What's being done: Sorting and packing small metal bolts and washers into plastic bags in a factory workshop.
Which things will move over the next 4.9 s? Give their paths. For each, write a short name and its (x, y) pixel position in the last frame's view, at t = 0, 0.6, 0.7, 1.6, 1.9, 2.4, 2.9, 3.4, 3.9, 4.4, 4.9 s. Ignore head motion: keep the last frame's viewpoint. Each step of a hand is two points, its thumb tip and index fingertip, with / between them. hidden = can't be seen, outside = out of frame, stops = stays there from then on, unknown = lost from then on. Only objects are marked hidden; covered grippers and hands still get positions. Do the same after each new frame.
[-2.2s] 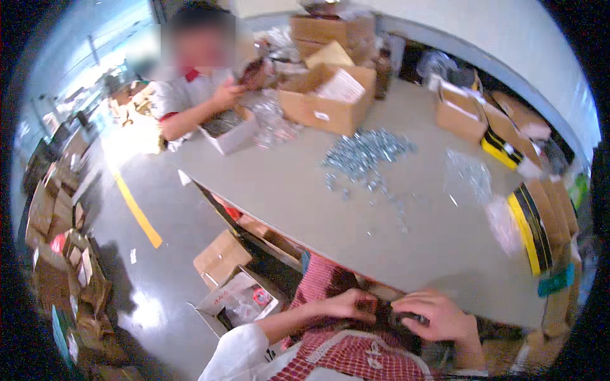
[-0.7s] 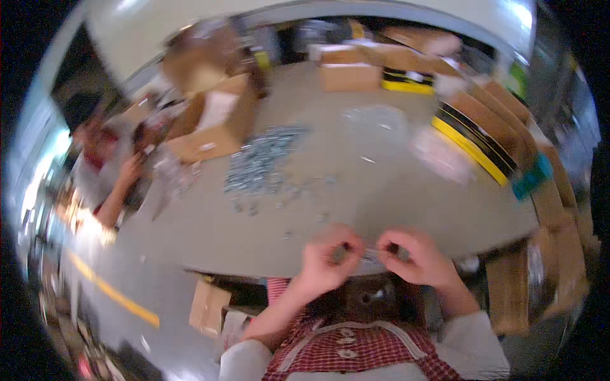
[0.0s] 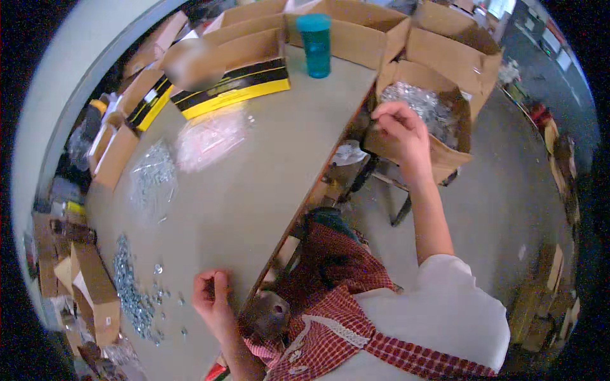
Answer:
small clear zip bag with white washers: hidden (254, 146) (241, 194) (186, 278) (175, 251) hidden hidden hidden hidden (184, 253) (180, 268)
left hand: (218, 275)/(217, 275) (230, 279)/(224, 274) (230, 274)/(221, 266) (182, 282)/(180, 279) (166, 262)/(160, 259) (177, 257)/(196, 258) (179, 255)/(192, 256) (182, 254)/(193, 255) (177, 253)/(185, 252) (179, 256)/(183, 255) (173, 270)/(172, 265)
right hand: (382, 117)/(378, 115) (265, 146)/(272, 145) (256, 188)/(263, 195) (194, 280)/(198, 275) (182, 245)/(185, 241) (194, 263)/(197, 263) (192, 248)/(200, 246) (193, 248)/(202, 246) (186, 246)/(188, 239) (190, 254)/(182, 246) (179, 261)/(172, 258)

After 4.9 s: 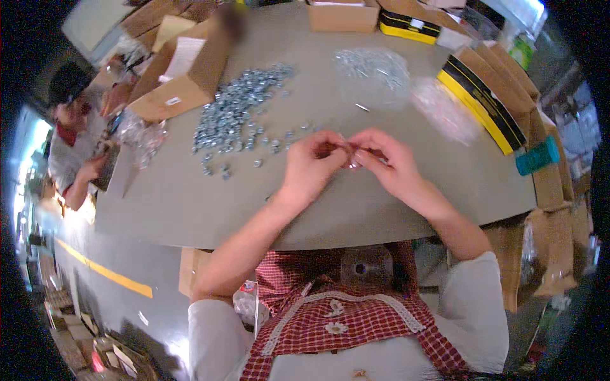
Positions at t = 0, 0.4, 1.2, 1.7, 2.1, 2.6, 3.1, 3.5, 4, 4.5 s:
small clear zip bag with white washers: (351, 157) (350, 155) (343, 157) (357, 150) (312, 185) (273, 258) hidden hidden hidden hidden
small bunch of silver cam nuts: hidden hidden hidden hidden hidden hidden (302, 130) (307, 138) (335, 159) (343, 238)
left hand: (346, 152)/(348, 148) (346, 156)/(345, 154) (339, 160)/(333, 163) (339, 136)/(349, 147) (286, 176)/(279, 170) (290, 254)/(278, 253) (352, 283)/(341, 274) (380, 270)/(373, 256) (380, 279)/(371, 264) (381, 274)/(371, 258)
right hand: (359, 153)/(352, 142) (353, 168)/(350, 145) (364, 161)/(362, 148) (375, 163)/(373, 156) (366, 221)/(341, 200) (319, 154)/(312, 140) (326, 108)/(318, 100) (326, 143)/(298, 136) (363, 174)/(325, 155) (353, 246)/(336, 224)

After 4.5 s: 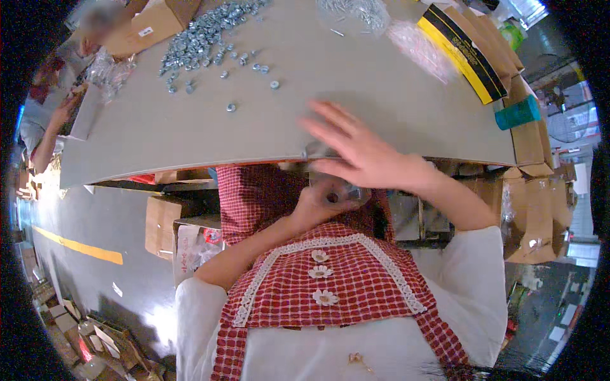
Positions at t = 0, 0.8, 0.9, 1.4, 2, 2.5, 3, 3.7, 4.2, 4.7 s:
silver cam nut: (274, 84) (276, 84) (282, 96) (327, 182) hidden hidden hidden hidden hidden hidden
small bunch of metal bolts: hidden hidden hidden hidden hidden (351, 67) (355, 61) (341, 188) hidden hidden
left hand: (354, 206)/(343, 188) (358, 203)/(342, 192) (359, 205)/(343, 193) (356, 202)/(344, 183) (348, 202)/(337, 189) (350, 200)/(337, 189) (350, 199)/(339, 187) (351, 196)/(341, 181) (335, 204)/(334, 191) (353, 235)/(368, 220)
right hand: (323, 159)/(305, 131) (289, 135)/(285, 84) (283, 130)/(273, 84) (367, 104)/(345, 129) (322, 39)/(339, 23) (366, 32)/(355, 31) (364, 53)/(352, 54) (372, 155)/(354, 182) (373, 210)/(372, 194) (348, 236)/(357, 230)

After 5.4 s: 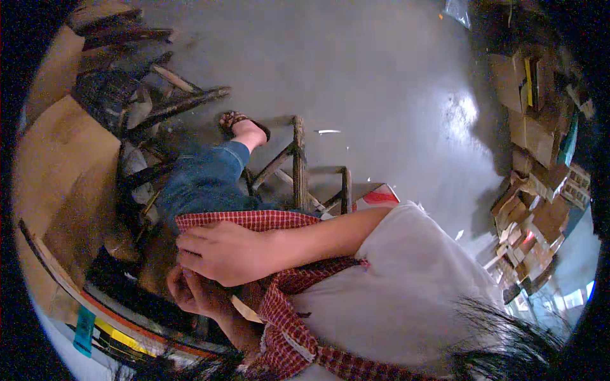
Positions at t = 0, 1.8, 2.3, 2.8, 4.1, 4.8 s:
small clear zip bag with white washers: hidden (178, 283) (197, 283) (208, 276) hidden hidden
dark wooden stool: (299, 181) (299, 181) (299, 181) (299, 181) (299, 181) (294, 208)
left hand: (187, 270)/(182, 266) (299, 146)/(295, 146) (249, 175)/(248, 169) (210, 288)/(204, 273) (326, 230)/(316, 219) (338, 227)/(331, 210)
right hand: (208, 274)/(190, 260) (235, 253)/(227, 232) (211, 295)/(199, 273) (207, 289)/(203, 277) (208, 237)/(204, 233) (318, 198)/(320, 182)

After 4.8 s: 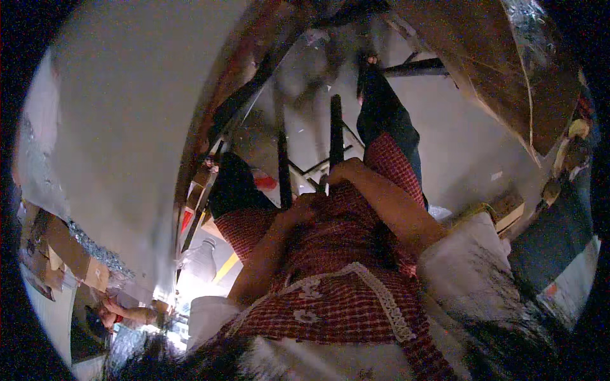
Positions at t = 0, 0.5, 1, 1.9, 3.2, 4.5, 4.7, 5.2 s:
dark wooden stool: (315, 162) (313, 176) (241, 286) (241, 286) (241, 286) (241, 286) (241, 286) (277, 230)
left hand: (325, 210)/(324, 194) (342, 206)/(349, 188) (360, 189)/(353, 167) (383, 177)/(381, 161) (358, 195)/(358, 188) (383, 147)/(378, 134) (368, 145)/(364, 136) (337, 171)/(335, 163)
right hand: (332, 182)/(338, 176) (345, 165)/(348, 155) (239, 61)/(243, 43) (179, 75)/(178, 38) (280, 44)/(273, 26) (314, 1)/outside (341, 105)/(338, 100) (350, 152)/(346, 150)

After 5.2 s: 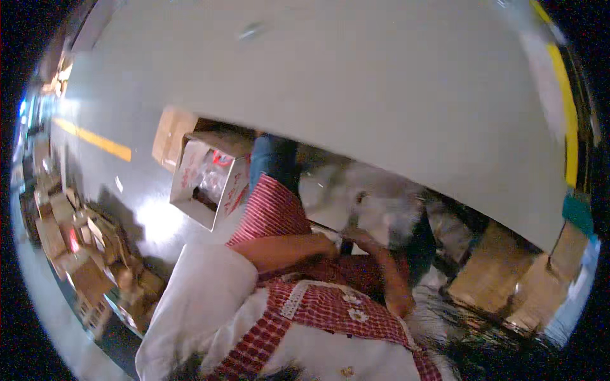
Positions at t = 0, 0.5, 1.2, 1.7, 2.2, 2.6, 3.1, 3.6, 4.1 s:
small clear zip bag with white washers: hidden hidden hidden hidden hidden hidden hidden (572, 111) (492, 64)
dark wooden stool: (343, 244) (381, 216) hidden hidden hidden hidden hidden hidden hidden
left hand: (333, 242)/(334, 235) (303, 169)/(306, 166) (336, 151)/(338, 143) (245, 116)/(234, 91) (284, 113)/(268, 101) (246, 137)/(243, 123) (135, 168)/(154, 152) (525, 90)/(537, 72) (491, 48)/(483, 31)
right hand: (345, 240)/(340, 235) (367, 205)/(371, 194) (422, 234)/(415, 211) (544, 157)/(542, 142) (543, 163)/(545, 152) (545, 143)/(548, 133) (556, 107)/(551, 106) (576, 126)/(576, 111) (502, 84)/(500, 85)

